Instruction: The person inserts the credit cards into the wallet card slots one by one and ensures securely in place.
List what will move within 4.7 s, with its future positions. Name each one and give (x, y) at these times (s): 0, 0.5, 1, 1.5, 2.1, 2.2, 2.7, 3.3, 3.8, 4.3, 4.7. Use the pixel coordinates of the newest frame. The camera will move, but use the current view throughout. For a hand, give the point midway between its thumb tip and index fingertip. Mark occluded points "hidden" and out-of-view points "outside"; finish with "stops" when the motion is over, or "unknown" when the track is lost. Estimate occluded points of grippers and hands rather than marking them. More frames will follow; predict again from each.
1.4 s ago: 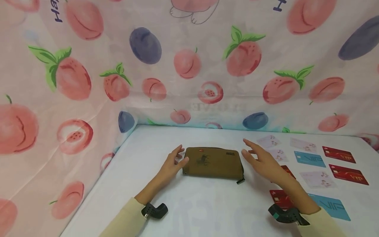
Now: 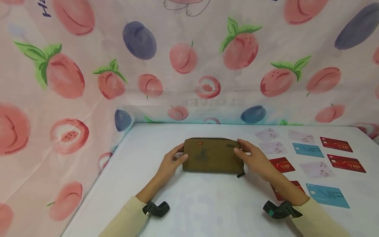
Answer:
left hand: (188, 149) (186, 148) (182, 150) (184, 150) (192, 151) (192, 152) (196, 152) stops
right hand: (237, 145) (241, 144) (240, 146) (235, 150) (230, 161) (229, 164) (230, 172) (230, 170) stops

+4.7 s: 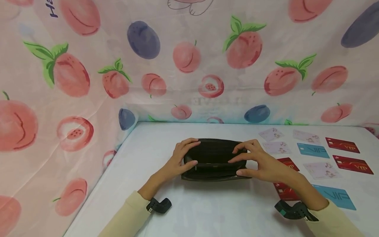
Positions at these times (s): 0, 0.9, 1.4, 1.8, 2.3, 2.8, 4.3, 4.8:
right hand: (234, 168) (264, 140) (289, 146) (292, 169) (294, 181) (294, 184) (294, 187) (293, 184)

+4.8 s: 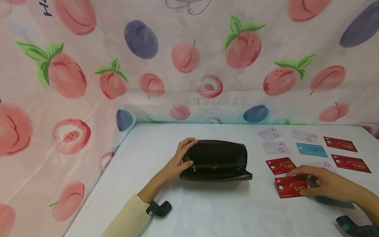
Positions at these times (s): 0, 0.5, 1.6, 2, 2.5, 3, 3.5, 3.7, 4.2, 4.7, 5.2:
red VIP card: (293, 186) (292, 186) (287, 182) (279, 155) (262, 140) (242, 137) (230, 133) (227, 133) (218, 142) (216, 145) (214, 148)
right hand: (292, 184) (292, 184) (294, 176) (290, 153) (273, 138) (254, 134) (241, 129) (237, 130) (228, 138) (223, 144) (220, 145)

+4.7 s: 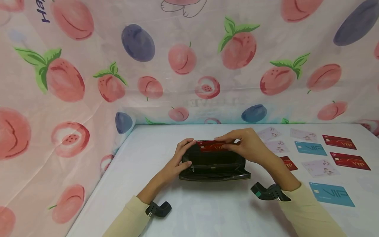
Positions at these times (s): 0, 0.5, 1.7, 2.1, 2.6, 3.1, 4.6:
red VIP card: (213, 145) (211, 148) (204, 150) (203, 151) stops
right hand: (220, 144) (218, 146) (211, 147) (211, 147) (209, 147) (207, 147) (207, 150)

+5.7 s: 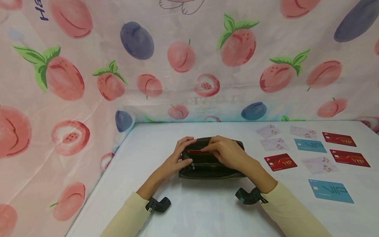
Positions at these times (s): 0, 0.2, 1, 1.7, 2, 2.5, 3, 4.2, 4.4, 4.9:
right hand: (206, 151) (206, 152) (207, 152) (208, 152) (208, 151) (208, 152) (237, 142) (283, 159) stops

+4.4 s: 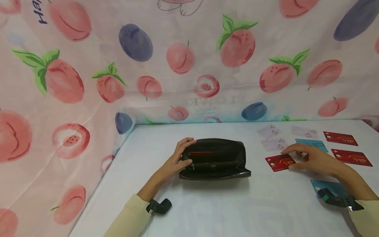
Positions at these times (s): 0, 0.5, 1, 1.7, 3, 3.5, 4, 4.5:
red VIP card: (281, 163) (281, 163) (281, 162) (284, 160) (276, 145) (261, 140) (244, 138) (232, 141)
right hand: (286, 161) (285, 161) (285, 160) (286, 159) (288, 139) (273, 134) (254, 133) (241, 136)

